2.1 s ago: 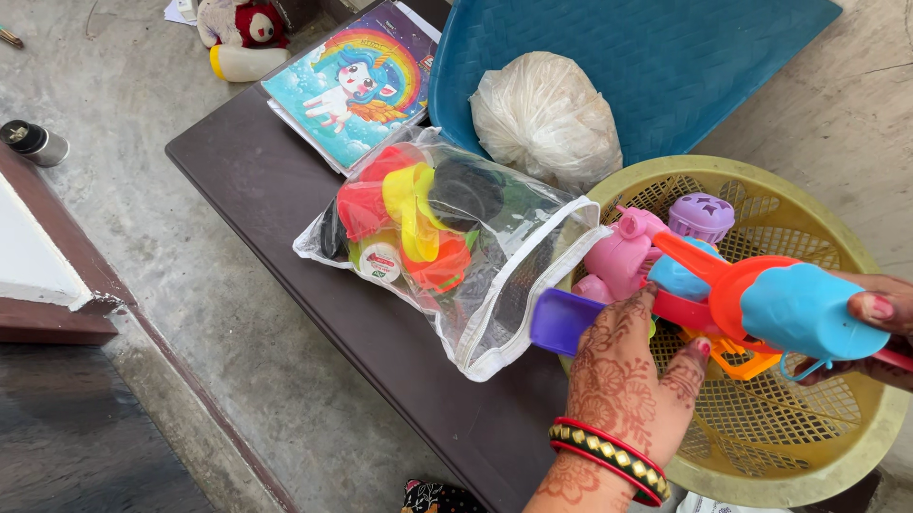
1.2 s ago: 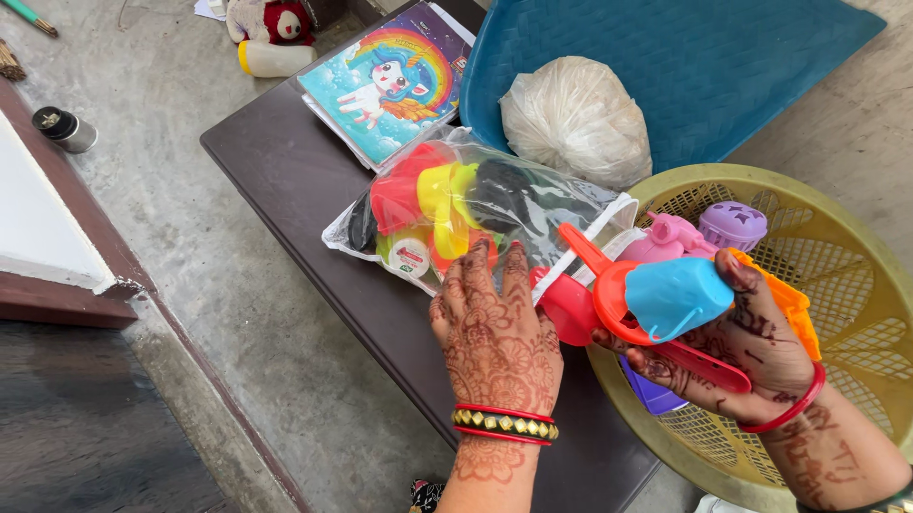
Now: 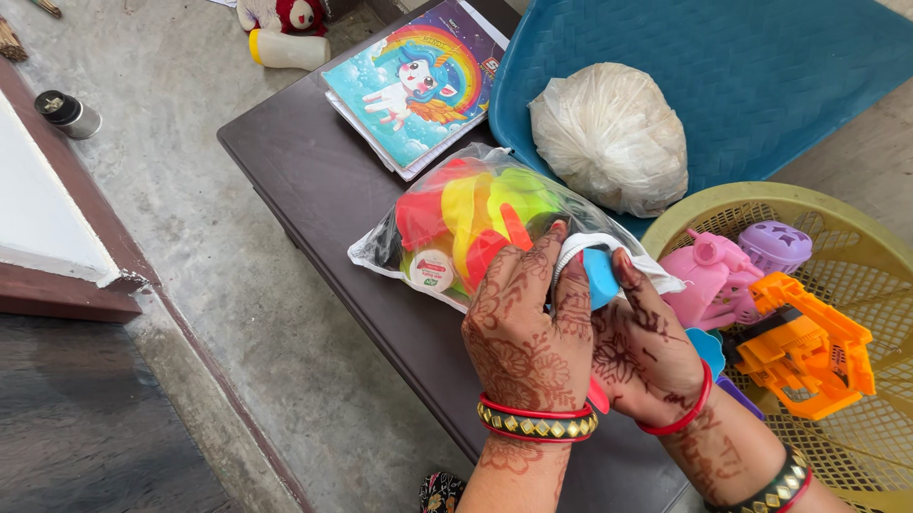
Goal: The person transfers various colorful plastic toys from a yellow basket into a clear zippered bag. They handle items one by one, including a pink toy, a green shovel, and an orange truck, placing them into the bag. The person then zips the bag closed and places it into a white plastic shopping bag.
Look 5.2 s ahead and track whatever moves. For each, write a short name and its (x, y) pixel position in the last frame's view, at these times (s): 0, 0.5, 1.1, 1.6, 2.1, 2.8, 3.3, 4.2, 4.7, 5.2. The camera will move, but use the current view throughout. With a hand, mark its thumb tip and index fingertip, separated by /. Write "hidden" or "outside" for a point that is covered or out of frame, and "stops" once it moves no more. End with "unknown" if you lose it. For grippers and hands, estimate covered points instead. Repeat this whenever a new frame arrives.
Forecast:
clear zippered bag: (506, 239) (476, 234) (477, 232) (470, 231) (485, 229) (496, 230) (497, 230) (485, 223) (494, 229) (495, 234)
bunch of blue cup and red-orange toy pans: (556, 278) (492, 261) (490, 242) (472, 242) (479, 231) (509, 226) (544, 244) (485, 230) stops
left hand: (578, 264)/(558, 221) (588, 282)/(574, 243) (562, 277)/(547, 226) (573, 276)/(555, 233) (583, 259)/(567, 225) (585, 266)/(568, 238) (568, 245)/(548, 222) (585, 268)/(569, 237) (615, 284)/(603, 248) (623, 301)/(612, 259)
right hand: (626, 264)/(552, 295) (542, 248)/(519, 236) (587, 298)/(569, 265) (555, 298)/(544, 277) (577, 286)/(559, 268) (595, 310)/(561, 271) (635, 325)/(621, 294) (570, 276)/(564, 252) (586, 288)/(572, 265) (561, 284)/(546, 261)

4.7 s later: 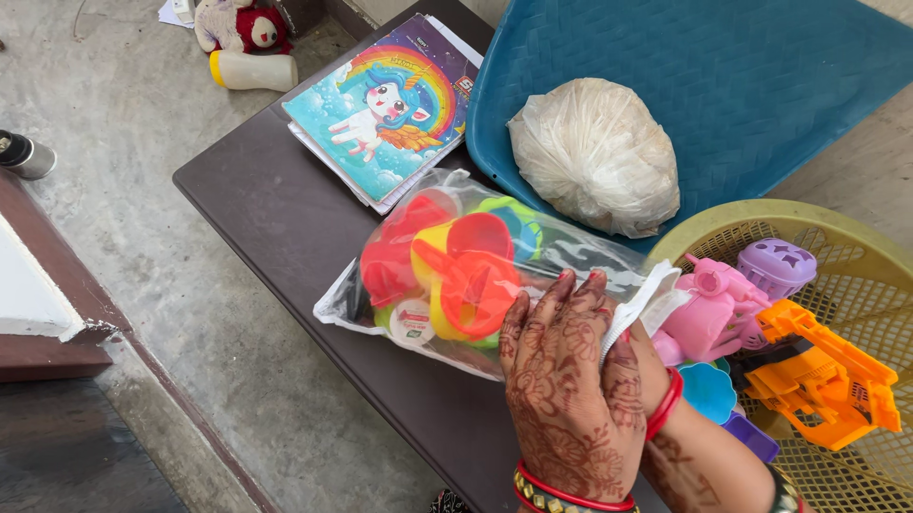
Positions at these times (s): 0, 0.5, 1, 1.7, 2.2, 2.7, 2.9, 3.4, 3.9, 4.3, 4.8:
clear zippered bag: (485, 278) (486, 279) (493, 273) (498, 299) (498, 299) (498, 299) (495, 300) (479, 296) (480, 293) (476, 295) (468, 298)
bunch of blue cup and red-orange toy pans: (478, 274) (477, 269) (456, 273) stops
blue scalloped toy cup: (705, 392) (705, 392) hidden hidden (755, 341) (794, 294) (698, 306) (548, 255) (510, 222) (509, 247) (503, 242)
left hand: (623, 339)/(607, 299) (632, 351)/(617, 305) (622, 344)/(548, 264) (712, 390)/(709, 358) (731, 329)/(703, 310) (743, 294)/(692, 275) (649, 269)/(619, 253) (548, 292)/(565, 269) (573, 302)/(602, 306) (576, 318)/(609, 328) (579, 328)/(612, 343)
right hand: (588, 321)/(571, 295) (562, 317)/(543, 291) (631, 355)/(606, 332) (672, 382)/(663, 357) (745, 361)/(713, 334) (767, 325)/(757, 256) (690, 315)/(657, 262) (573, 267)/(562, 220) (570, 266)/(567, 281) (570, 294)/(555, 276) (571, 306)/(560, 299)

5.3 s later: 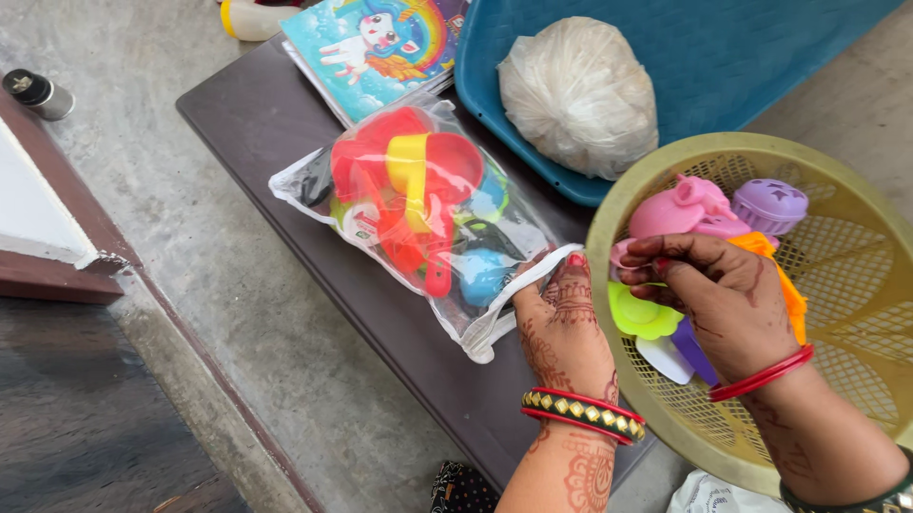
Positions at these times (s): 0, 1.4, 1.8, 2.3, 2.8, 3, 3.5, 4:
clear zippered bag: (428, 221) (452, 225) (497, 264) (500, 180) (495, 108) (537, 124) (557, 165) (586, 164)
blue scalloped toy cup: (482, 275) (482, 275) (482, 275) (482, 275) (537, 247) (561, 234) (627, 200) hidden
green toy plate: (642, 311) (589, 261) (491, 192) hidden hidden hidden hidden hidden
left hand: (574, 263)/(550, 246) (540, 216)/(582, 245) (554, 173)/(590, 219) (511, 24)/(521, 76) (601, 71)/(538, 35) (642, 146)/(588, 126) (614, 194)/(564, 170) (639, 190)/(619, 140)
right hand: (665, 263)/(639, 250) (586, 280)/(564, 252) (550, 207)/(556, 233) (540, 270)/(514, 241) (618, 200)/(572, 157) (658, 224)/(613, 157) (646, 183)/(658, 161) (560, 221)/(539, 169)

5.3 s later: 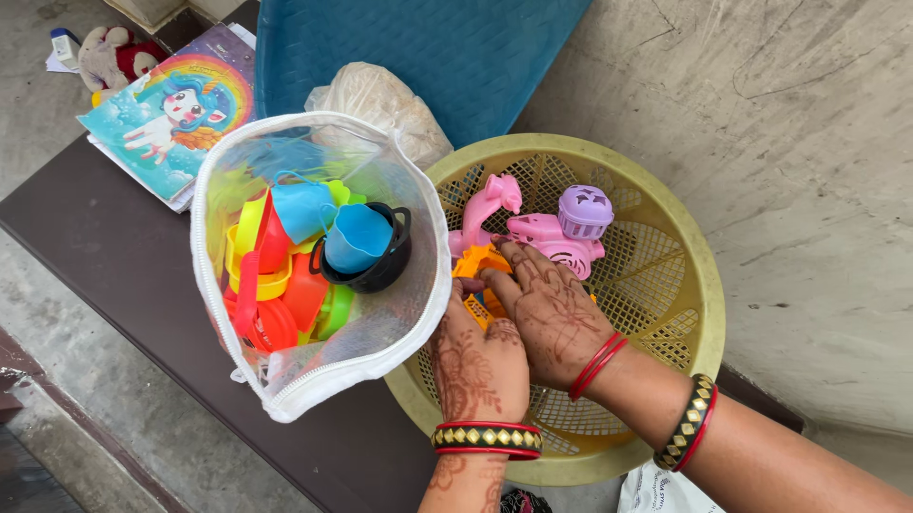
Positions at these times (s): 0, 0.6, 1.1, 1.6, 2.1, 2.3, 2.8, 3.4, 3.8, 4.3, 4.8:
clear zippered bag: (317, 264) (317, 264) (317, 264) (317, 264) (317, 264) (317, 264) (317, 264) (317, 264) (317, 264) (276, 253) (302, 224)
blue scalloped toy cup: (479, 282) (479, 282) (491, 287) (493, 290) (503, 301) (511, 305) (506, 307) (590, 282) (472, 221) (306, 196) (324, 194)
purple toy tray: hidden (522, 316) (536, 337) (518, 333) (513, 353) (516, 352) (524, 350) (625, 412) (498, 341) hidden hidden
orange toy truck: (482, 275) (586, 275) (568, 273) (557, 295) stops
left hand: (505, 324)/(476, 284) (523, 312)/(488, 280) (526, 342)/(461, 277) (529, 342)/(473, 289) (517, 330)/(468, 292) (509, 318)/(463, 288) (519, 321)/(484, 305) (591, 306)/(581, 304) (454, 224)/(404, 193) (350, 214)/(328, 166) (205, 218)/(184, 157)
right hand: (505, 333)/(490, 269) (587, 298)/(620, 254) (555, 331)/(569, 271) (530, 354)/(516, 296) (511, 363)/(518, 298) (506, 370)/(525, 295) (501, 369)/(512, 332) (613, 355)/(606, 251) (471, 262)/(466, 208) (338, 249)/(332, 193) (219, 303)/(202, 239)

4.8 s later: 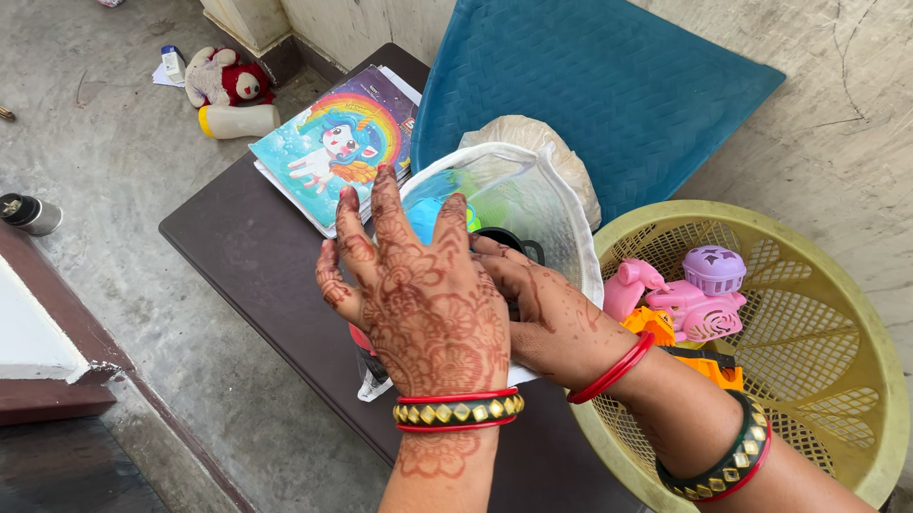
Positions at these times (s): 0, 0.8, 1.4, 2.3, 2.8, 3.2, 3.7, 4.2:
clear zippered bag: (492, 256) (512, 271) (541, 256) (531, 286) stops
purple toy tray: hidden (482, 275) (481, 288) (479, 307) stops
orange toy truck: (692, 356) (692, 356) (692, 356) (703, 380) (698, 385) (700, 390) (710, 392) (701, 385)
pink toy scooter with purple basket: (682, 299) (682, 299) (682, 299) (682, 299) (699, 282) (678, 279) (684, 273) (732, 260)
yellow toy plate: (659, 321) (659, 321) (659, 321) (659, 321) (659, 321) (669, 324) (681, 327) (813, 291)
left hand: (463, 253)/(455, 201) (460, 268)/(452, 179) (546, 282)/(520, 211) (715, 384)/(688, 313) (662, 367)/(652, 336) (668, 379)/(656, 335) (688, 366)/(666, 323) (811, 308)/(768, 244)
right hand: (463, 328)/(438, 269) (517, 296)/(511, 267) (675, 253)/(651, 247) (715, 339)/(699, 331) (675, 335)/(676, 308) (654, 331)/(646, 324) (685, 328)/(689, 319) (794, 258)/(784, 242)

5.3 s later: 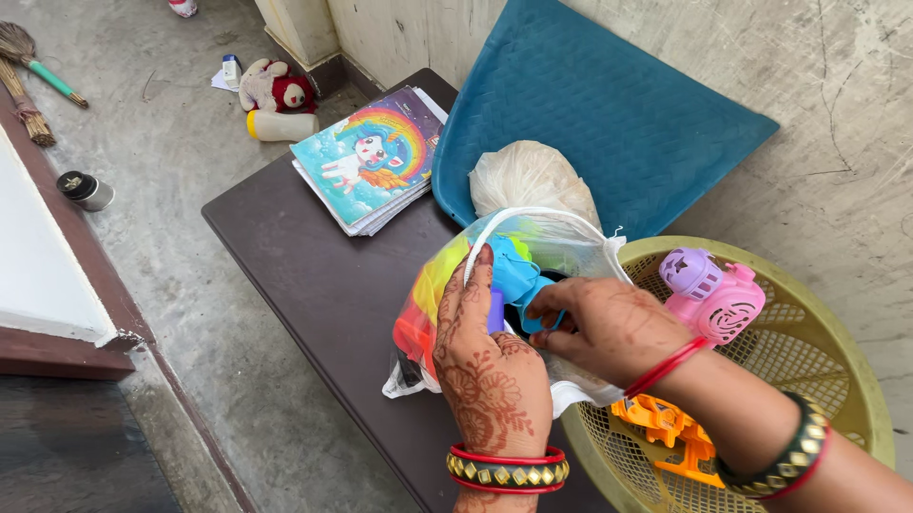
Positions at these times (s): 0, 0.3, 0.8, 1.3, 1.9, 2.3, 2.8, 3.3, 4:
clear zippered bag: (499, 306) (495, 286) (489, 306) (467, 285) (443, 275) (444, 272) (484, 272) (498, 254) (528, 248)
yellow toy plate: (553, 330) (491, 328) hidden hidden hidden hidden hidden hidden hidden
left hand: (502, 332)/(483, 246) (448, 317)/(411, 244) (479, 329)/(451, 244) (544, 347)/(504, 262) (457, 305)/(396, 268) (447, 336)/(403, 272) (492, 330)/(439, 300) (521, 307)/(488, 274) (684, 308)/(667, 246)
right hand: (538, 336)/(534, 307) (597, 281)/(637, 215) (551, 228)/(551, 195) (555, 292)/(524, 254) (454, 312)/(484, 253) (469, 304)/(482, 270) (533, 289)/(542, 280) (541, 262)/(547, 252) (689, 275)/(658, 247)

